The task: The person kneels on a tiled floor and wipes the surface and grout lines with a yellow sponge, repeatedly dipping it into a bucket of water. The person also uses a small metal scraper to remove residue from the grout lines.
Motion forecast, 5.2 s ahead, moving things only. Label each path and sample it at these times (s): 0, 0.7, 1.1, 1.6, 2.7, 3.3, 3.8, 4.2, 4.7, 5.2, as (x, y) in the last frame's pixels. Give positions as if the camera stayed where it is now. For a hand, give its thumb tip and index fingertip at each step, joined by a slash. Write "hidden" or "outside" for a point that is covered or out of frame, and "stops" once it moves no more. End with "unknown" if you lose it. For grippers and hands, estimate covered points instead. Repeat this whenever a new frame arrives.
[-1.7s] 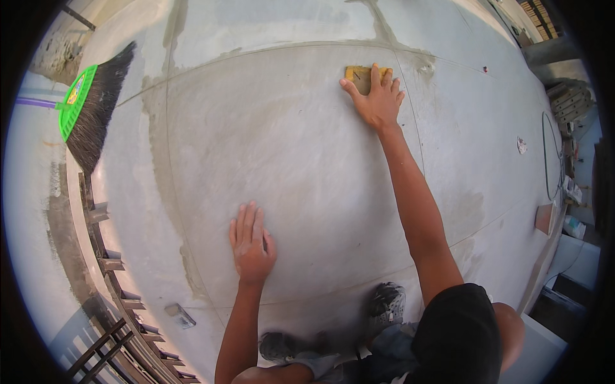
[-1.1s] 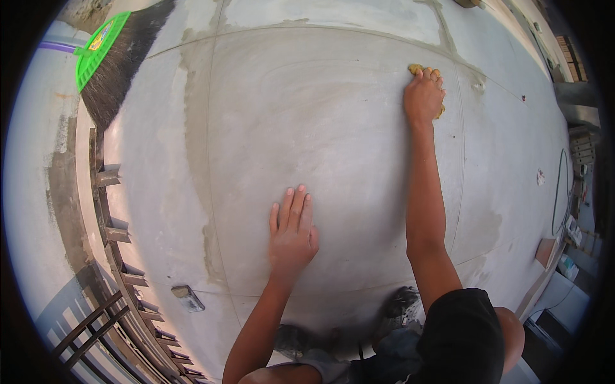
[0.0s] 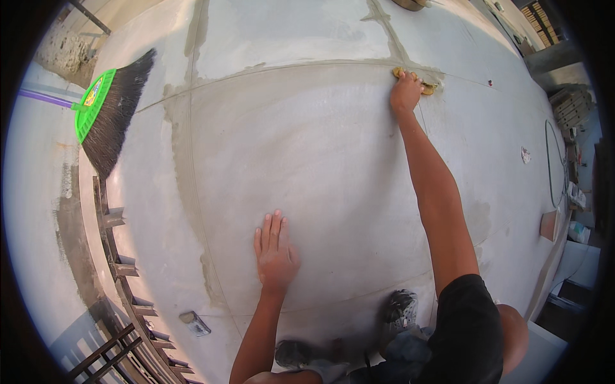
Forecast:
yellow sponge: (413, 82) (216, 89) (206, 154) (369, 185) (409, 100) (313, 76) (204, 95) (203, 128) (223, 250) (305, 286)
left hand: (283, 243)/(281, 220) (294, 244)/(288, 219) (292, 238)/(286, 215) (283, 233)/(281, 212) (286, 241)/(283, 219) (289, 243)/(285, 219) (294, 243)/(289, 218) (291, 241)/(289, 221) (331, 327)/(333, 319) (328, 329)/(326, 327)
right hand: (399, 72)/(401, 75) (194, 104)/(202, 94) (205, 179)/(209, 167) (388, 160)/(373, 160) (408, 111)/(414, 92) (307, 81)/(317, 67) (205, 103)/(200, 85) (211, 136)/(193, 124) (235, 256)/(212, 248) (325, 286)/(300, 292)

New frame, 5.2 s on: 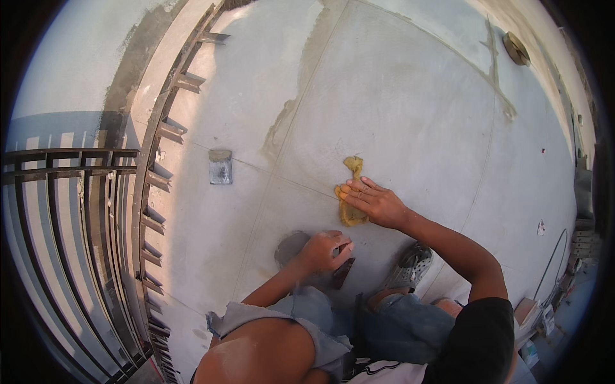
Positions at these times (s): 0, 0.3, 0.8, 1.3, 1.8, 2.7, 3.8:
yellow sponge: (352, 194) (447, 220) (386, 167) (495, 274) (442, 323) (440, 334) (442, 338)
left hand: (349, 247)/(346, 246) (351, 244)/(348, 245) (346, 235)/(345, 238) (329, 226)/(330, 229) (316, 238)/(312, 242) (308, 225)/(307, 226) (308, 221)/(308, 223)
right hand: (367, 206)/(345, 195) (454, 223)/(442, 215) (384, 154)/(379, 157) (492, 273)/(484, 271) (427, 315)/(437, 306) (444, 332)/(447, 324) (460, 332)/(449, 331)

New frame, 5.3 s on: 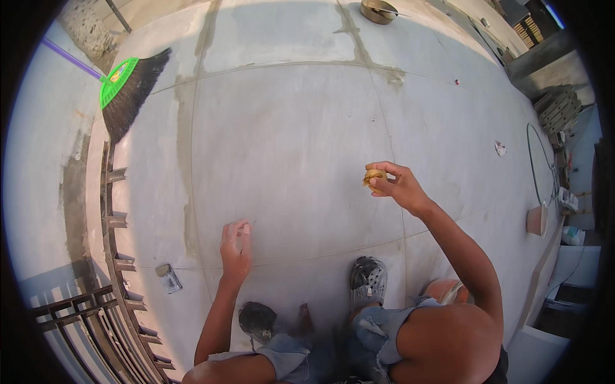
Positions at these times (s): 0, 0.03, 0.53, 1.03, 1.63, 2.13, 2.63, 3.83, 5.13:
yellow sponge: (375, 179) (375, 163) (371, 70) (266, 74) (200, 95) (200, 182) (230, 262) (275, 254) (187, 264)
left hand: (245, 228)/(245, 222) (247, 220)/(246, 212) (260, 187)/(253, 168) (268, 185)/(262, 169) (272, 179)/(263, 163) (296, 291)/(297, 279) (279, 307)/(283, 301) (275, 305)/(284, 302) (176, 281)/(163, 274)
right hand: (370, 181)/(365, 169) (369, 167)/(366, 156) (370, 72)/(374, 64) (266, 76)/(266, 68) (200, 98)/(199, 96) (207, 187)/(204, 184) (247, 266)/(232, 265) (289, 255)/(273, 258) (190, 261)/(179, 261)

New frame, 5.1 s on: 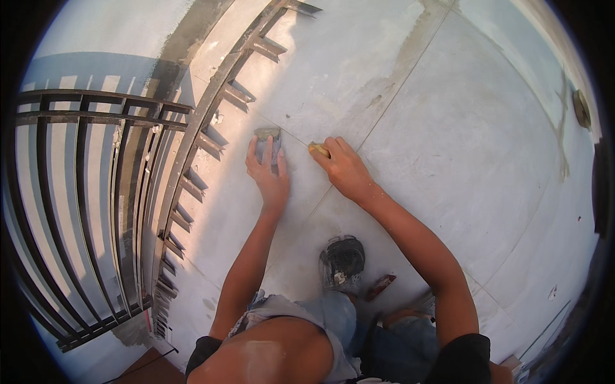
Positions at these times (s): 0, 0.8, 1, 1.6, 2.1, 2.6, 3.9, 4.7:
yellow sponge: (318, 150) (291, 118) (326, 168) (350, 93) (333, 88) (295, 123) (328, 95) (394, 56)
left hand: (282, 154)/(272, 137) (282, 149)/(250, 137) (278, 153)/(250, 140) (279, 152)/(251, 137) (281, 160)/(267, 147) (275, 166)/(271, 156) (275, 168)/(254, 154) (321, 64)/(313, 45)
right hand: (324, 150)/(312, 140) (301, 128)/(288, 121) (332, 171)/(318, 165) (351, 108)/(343, 97) (341, 98)/(331, 89) (308, 116)/(298, 110) (339, 97)/(331, 92) (401, 66)/(398, 55)

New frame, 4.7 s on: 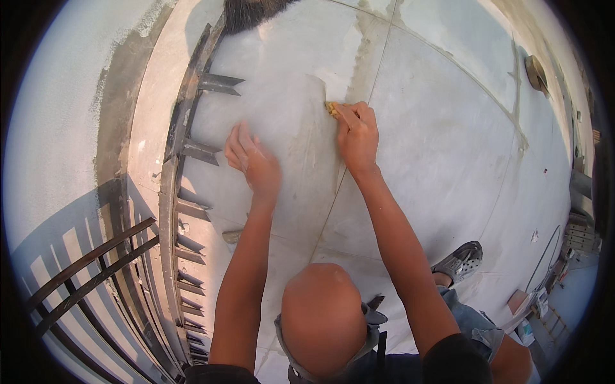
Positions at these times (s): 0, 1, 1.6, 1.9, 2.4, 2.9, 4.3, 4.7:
yellow sponge: (332, 109) (323, 74) (288, 100) (280, 121) (344, 99) (343, 91) (375, 33) (363, 32)
left hand: (258, 139)/(243, 122) (265, 146)/(244, 126) (260, 143)/(238, 125) (261, 142)/(238, 124) (256, 149)/(235, 131) (257, 150)/(235, 130) (264, 148)/(244, 128) (264, 148)/(244, 128)
right hand: (342, 118)/(337, 108) (332, 82)/(328, 72) (297, 107)/(294, 97) (288, 126)/(281, 117) (353, 106)/(348, 95) (350, 92)/(345, 81) (376, 43)/(374, 34) (370, 43)/(366, 32)

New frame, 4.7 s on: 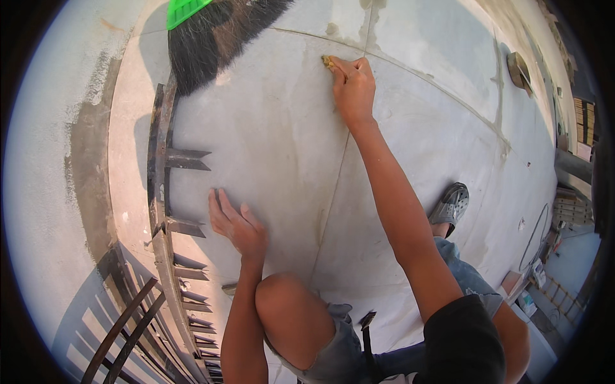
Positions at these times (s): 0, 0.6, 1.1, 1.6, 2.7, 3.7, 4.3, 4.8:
yellow sponge: (330, 63) (369, 57) (296, 124) (334, 60) (295, 274) (278, 301) (241, 215) (323, 280)
left hand: (242, 206)/(219, 191) (240, 206)/(216, 193) (242, 205)/(218, 191) (243, 197)/(218, 185) (302, 318)/(300, 306) (355, 318)/(354, 318) (355, 315)/(354, 314) (351, 314)/(350, 315)
right hand: (338, 75)/(333, 64) (363, 62)/(359, 51) (298, 137)/(290, 127) (335, 74)/(332, 65) (304, 266)/(294, 267) (289, 295)/(280, 298) (245, 221)/(235, 215) (320, 284)/(321, 277)

